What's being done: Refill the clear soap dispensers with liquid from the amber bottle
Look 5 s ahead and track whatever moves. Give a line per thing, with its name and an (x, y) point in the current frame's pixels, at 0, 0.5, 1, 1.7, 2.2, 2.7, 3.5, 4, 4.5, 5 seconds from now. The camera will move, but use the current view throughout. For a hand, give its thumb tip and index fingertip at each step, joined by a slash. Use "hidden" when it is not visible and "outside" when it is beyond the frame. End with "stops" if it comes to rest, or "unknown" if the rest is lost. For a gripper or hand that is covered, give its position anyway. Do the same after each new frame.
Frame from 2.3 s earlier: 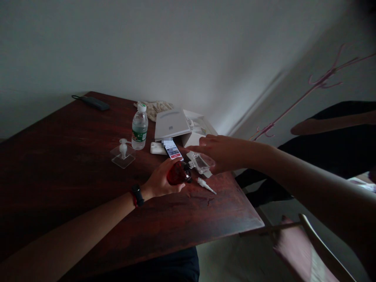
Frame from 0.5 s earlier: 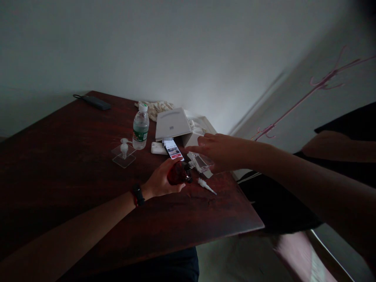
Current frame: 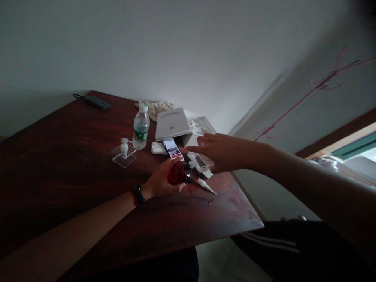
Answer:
right hand: (205, 170)/(183, 150) (206, 168)/(184, 150) (205, 168)/(184, 151) (204, 171)/(184, 151) (204, 169)/(184, 152) (204, 167)/(184, 151) (207, 165)/(185, 149) (207, 159)/(184, 150) (203, 163)/(183, 151) (201, 163)/(183, 151)

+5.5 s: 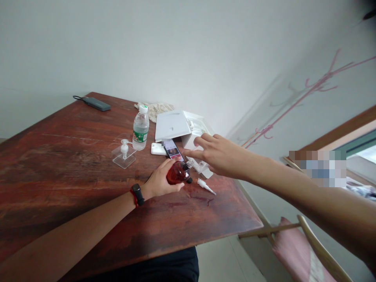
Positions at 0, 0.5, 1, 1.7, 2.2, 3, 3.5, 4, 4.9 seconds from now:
clear square dispenser bottle without pump: (197, 162) (196, 160) (196, 159) (194, 158) (194, 158) (193, 157) (193, 157) (192, 157) (191, 155)

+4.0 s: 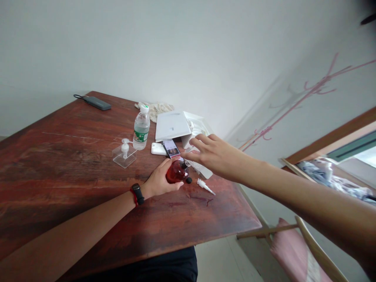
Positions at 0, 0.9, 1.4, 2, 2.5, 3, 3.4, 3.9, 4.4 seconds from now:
clear square dispenser bottle without pump: (193, 157) (191, 155) (190, 155) (184, 151) stops
right hand: (196, 160)/(181, 155) (194, 160)/(179, 155) (193, 158)/(178, 155) (188, 155)/(173, 153) stops

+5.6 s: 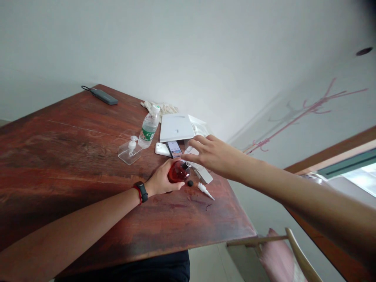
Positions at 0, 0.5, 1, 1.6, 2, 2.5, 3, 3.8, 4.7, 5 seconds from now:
amber bottle: (178, 172) (177, 172) (178, 172) (178, 172) (179, 171) (179, 171) (169, 185) (167, 187) (166, 175) (167, 175)
clear square dispenser bottle without pump: (191, 154) (190, 154) (196, 155) (200, 160) (197, 170) (196, 173) (180, 182) (179, 175) stops
left hand: (182, 184)/(182, 162) (181, 183)/(182, 161) (181, 183)/(183, 160) (181, 182)/(184, 158) (182, 181)/(182, 159) (183, 179)/(177, 157) (168, 195)/(164, 167) (169, 205)/(161, 170) (163, 183)/(155, 162) (142, 162)/(142, 151)
right hand: (194, 159)/(180, 156) (195, 159)/(180, 156) (200, 155)/(183, 153) (204, 168)/(192, 150) (197, 180)/(196, 158) (191, 183)/(198, 166) (177, 196)/(181, 172) (186, 179)/(189, 173) (181, 193)/(184, 195) (188, 181)/(190, 186)

